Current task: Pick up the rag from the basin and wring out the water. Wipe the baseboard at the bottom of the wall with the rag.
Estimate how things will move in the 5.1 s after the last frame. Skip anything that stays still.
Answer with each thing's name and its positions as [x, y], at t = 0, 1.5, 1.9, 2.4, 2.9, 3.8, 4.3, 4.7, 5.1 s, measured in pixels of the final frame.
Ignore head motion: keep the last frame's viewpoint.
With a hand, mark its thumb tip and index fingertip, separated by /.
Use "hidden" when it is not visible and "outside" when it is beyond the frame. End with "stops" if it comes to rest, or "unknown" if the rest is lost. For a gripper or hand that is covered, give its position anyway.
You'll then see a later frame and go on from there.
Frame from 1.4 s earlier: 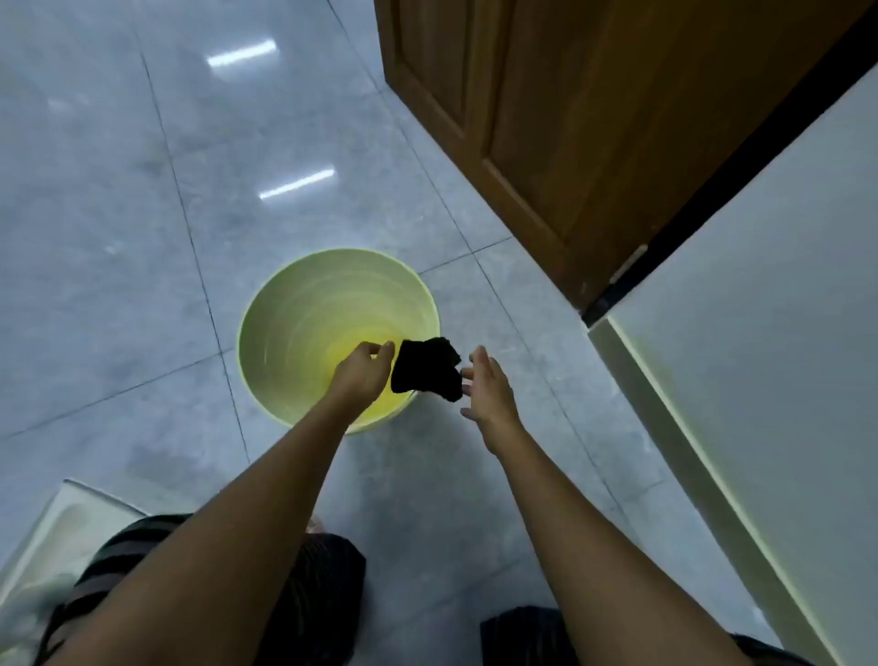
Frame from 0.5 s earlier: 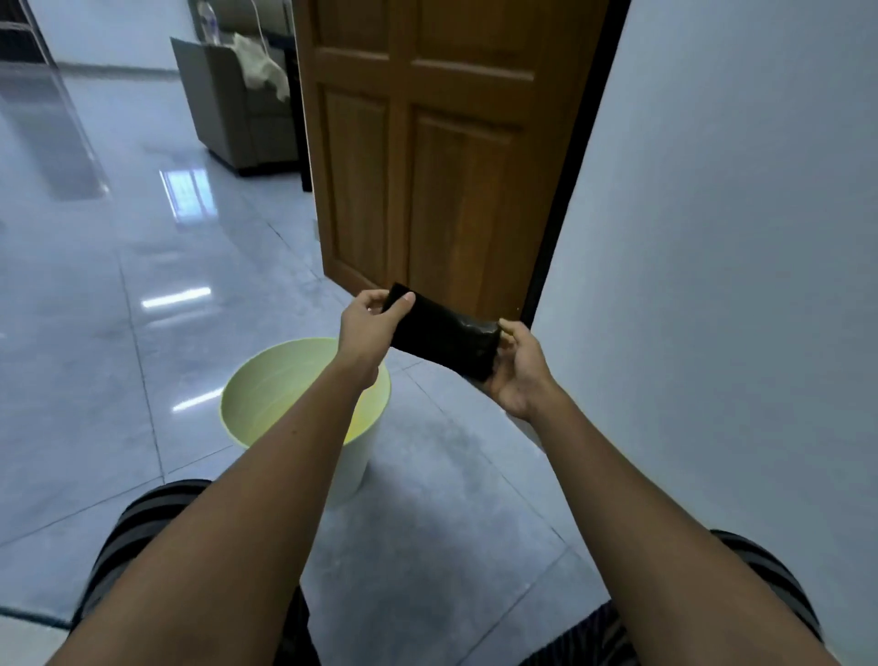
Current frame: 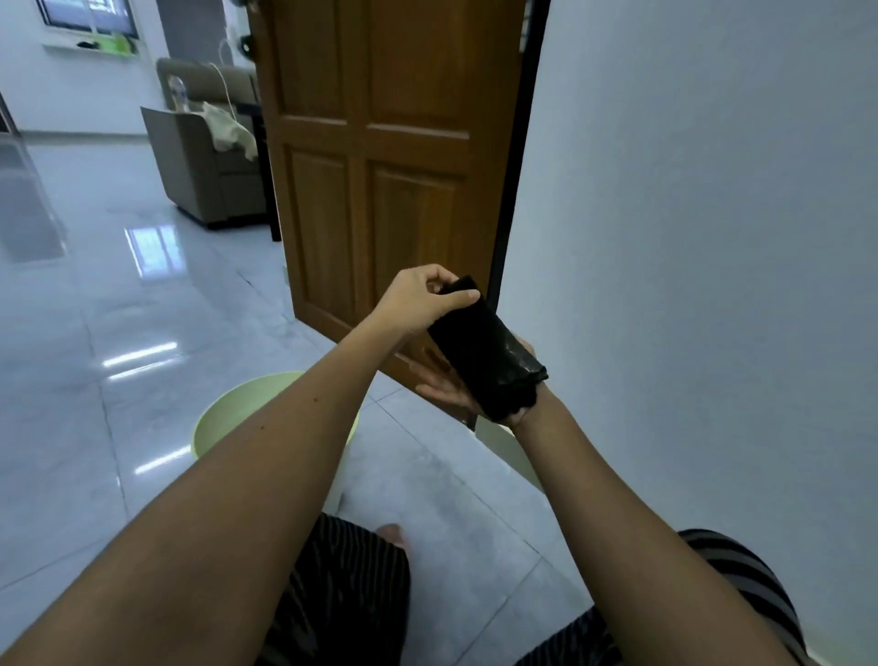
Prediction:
black rag: [486, 352] [500, 430] [512, 431] [521, 446] [504, 441] [541, 464] [560, 484] [539, 468] [592, 498]
left hand: [476, 293]/[465, 293] [462, 493]/[453, 464] [465, 498]/[454, 464] [465, 498]/[453, 463] [464, 499]/[454, 465] [474, 499]/[462, 470] [499, 529]/[494, 500] [507, 536]/[494, 501] [511, 538]/[497, 500]
right hand: [477, 324]/[442, 341] [489, 443]/[472, 428] [501, 447]/[485, 431] [513, 464]/[496, 445] [494, 457]/[479, 441] [529, 478]/[509, 461] [548, 496]/[530, 479] [527, 483]/[512, 463] [578, 512]/[557, 493]

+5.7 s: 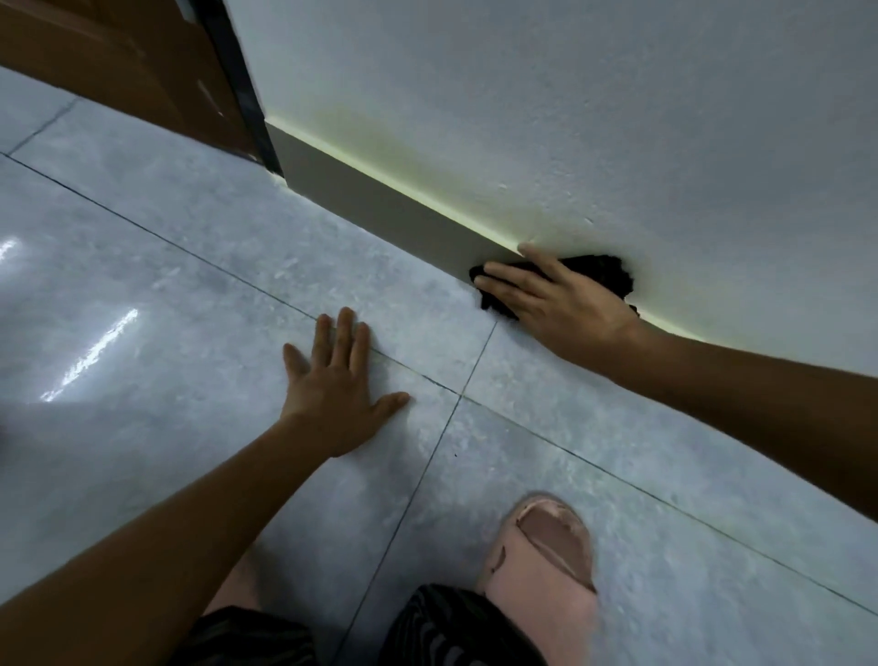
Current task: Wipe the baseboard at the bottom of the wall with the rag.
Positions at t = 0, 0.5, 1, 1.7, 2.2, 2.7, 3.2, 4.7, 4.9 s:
black rag: [554, 286] [552, 301] [540, 288] [570, 307] [630, 315] [696, 364] [698, 382] [848, 454] [841, 437]
left hand: [406, 387]/[360, 317] [470, 420]/[464, 350] [478, 424]/[461, 356] [479, 423]/[469, 353] [546, 457]/[534, 382] [544, 463]/[533, 387] [587, 480]/[575, 395] [655, 526]/[651, 443] [679, 526]/[689, 458]
right hand: [522, 311]/[482, 280] [522, 327]/[481, 295] [512, 314]/[469, 282] [543, 330]/[499, 302] [593, 347]/[548, 311] [663, 385]/[611, 358] [670, 403]/[616, 377] [818, 459]/[759, 429] [808, 459]/[755, 423]

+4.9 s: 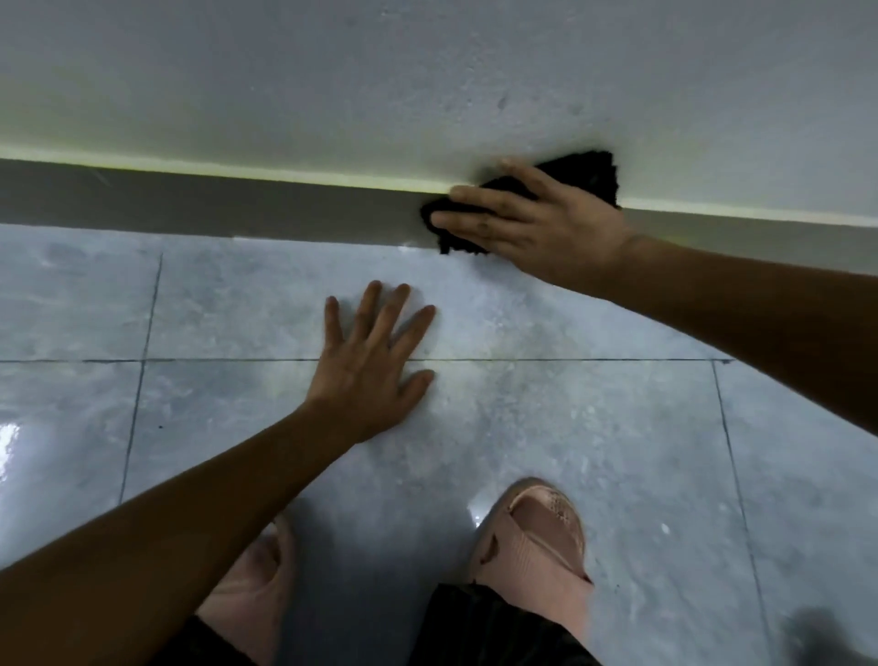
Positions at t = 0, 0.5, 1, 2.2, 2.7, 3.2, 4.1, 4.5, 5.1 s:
black rag: [524, 203] [609, 220] [589, 231] [600, 281] [653, 261] [709, 240] [673, 253] [690, 260] [706, 263]
left hand: [435, 364]/[427, 295] [459, 368]/[448, 296] [500, 370]/[496, 301] [530, 362]/[529, 298] stops
right hand: [514, 241]/[451, 229] [589, 252]/[528, 236] [570, 262]/[515, 252] [613, 276]/[636, 248] unknown

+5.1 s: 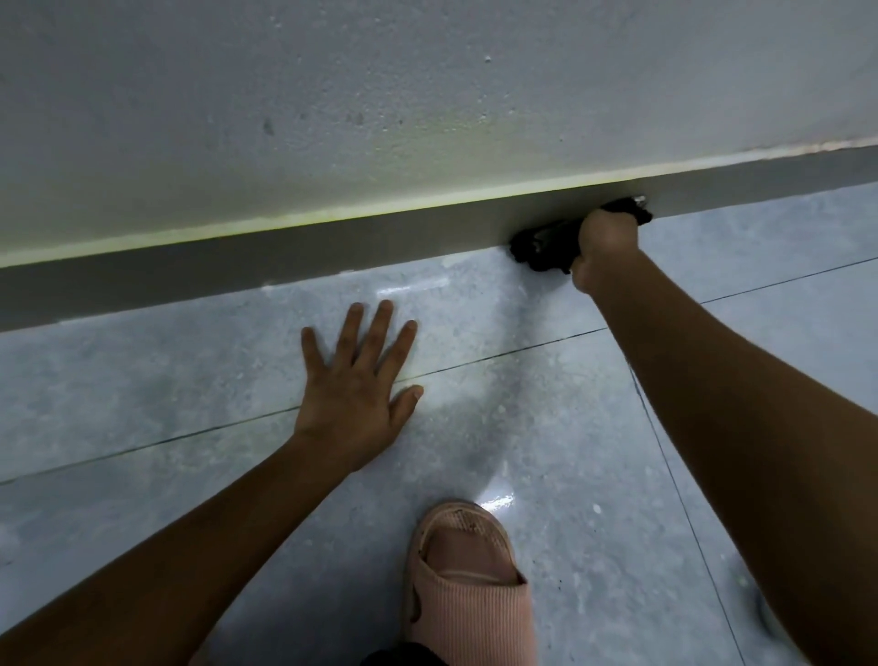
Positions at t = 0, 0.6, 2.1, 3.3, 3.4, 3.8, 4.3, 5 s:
black rag: [576, 236] [541, 255] [480, 276] [528, 267] [476, 274] [485, 273] [389, 294] [324, 301]
left hand: [419, 383]/[408, 316] [419, 384]/[407, 312] [399, 389]/[364, 315] [341, 398]/[291, 325] [340, 398]/[290, 325] [265, 403]/[193, 332] [224, 419]/[159, 345] [181, 422]/[111, 358]
right hand: [597, 225]/[591, 216] [575, 282]/[543, 231] [436, 269]/[518, 242] [486, 253]/[561, 238] [433, 262]/[513, 244] [444, 260]/[522, 244] [353, 292]/[420, 249] [309, 345]/[315, 274]

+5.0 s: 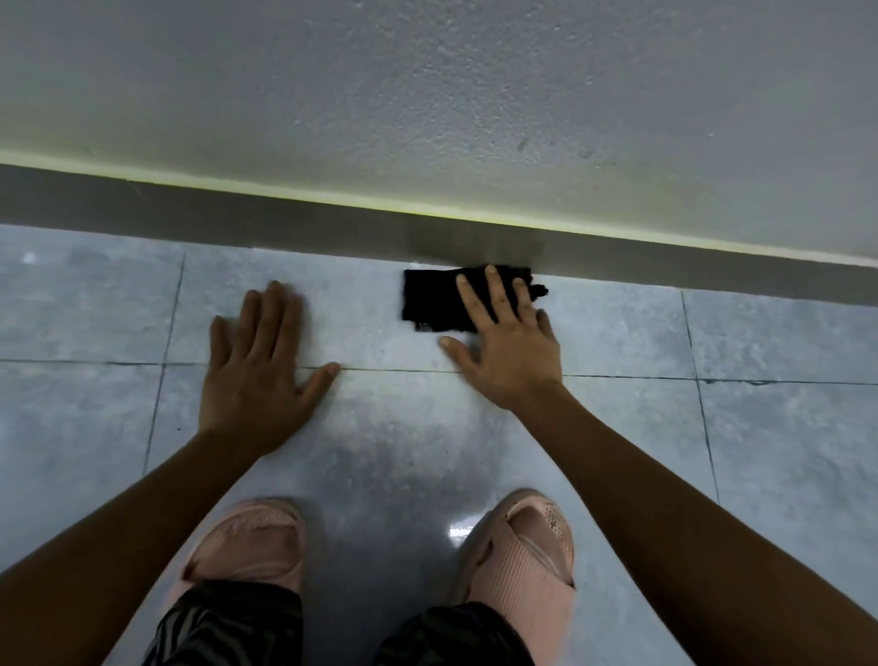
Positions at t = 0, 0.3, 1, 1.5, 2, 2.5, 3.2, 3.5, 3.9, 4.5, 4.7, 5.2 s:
black rag: [469, 298] [479, 297] [459, 305] [421, 309] [402, 313] [338, 288] [228, 266] [135, 257] [155, 263] [159, 269] [25, 257] [28, 262]
left hand: [332, 364]/[290, 294] [318, 359]/[279, 290] [234, 366]/[181, 303] [231, 379]/[174, 309] [228, 376]/[173, 305] [159, 372]/[113, 312] [62, 388]/[2, 332] [69, 387]/outside [64, 385]/outside outside outside outside
right hand: [447, 332]/[466, 272] [437, 328]/[464, 273] [407, 347]/[433, 285] [383, 355]/[393, 294] [349, 364]/[376, 295] [336, 337]/[315, 291] [217, 335]/[204, 273] [122, 337]/[96, 269] [125, 342]/[120, 269] [168, 355]/[138, 279] [36, 356]/[4, 267] [59, 357]/[20, 272]

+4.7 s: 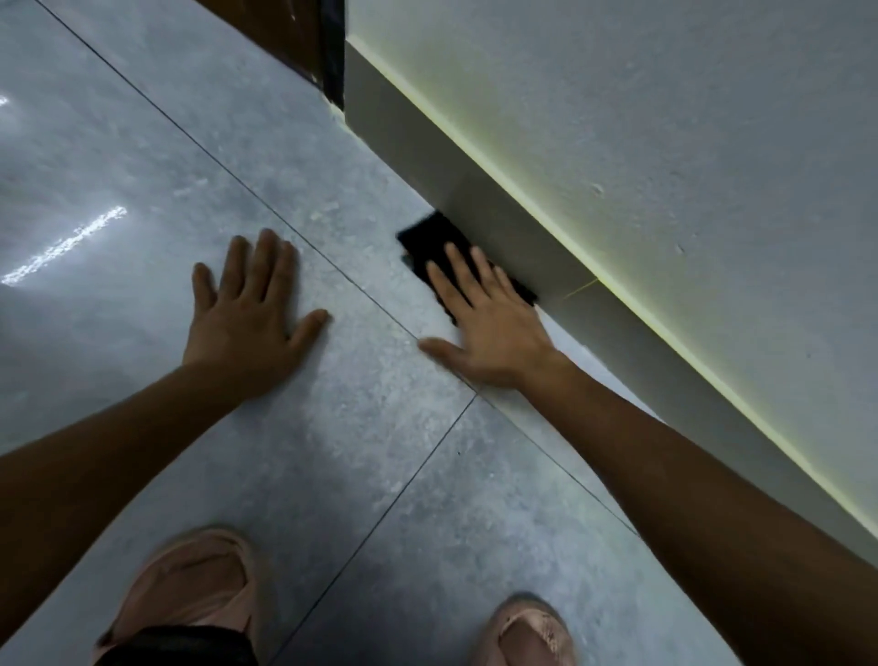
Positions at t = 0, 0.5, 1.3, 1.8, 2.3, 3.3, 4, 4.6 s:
black rag: [464, 268] [466, 274] [417, 221] [354, 214] [343, 174] [495, 295] [548, 385] [569, 428]
left hand: [324, 311]/[286, 239] [319, 314]/[284, 239] [319, 314]/[283, 238] [315, 321]/[243, 241] [316, 324]/[244, 240] [390, 364]/[361, 287] [461, 406]/[446, 332] [524, 397]/[500, 338]
right hand: [420, 337]/[436, 259] [438, 351]/[442, 269] [376, 293]/[399, 214] [317, 281]/[323, 207] [288, 230]/[313, 168] [457, 353]/[472, 282] [508, 450]/[521, 375] [556, 466]/[540, 413]

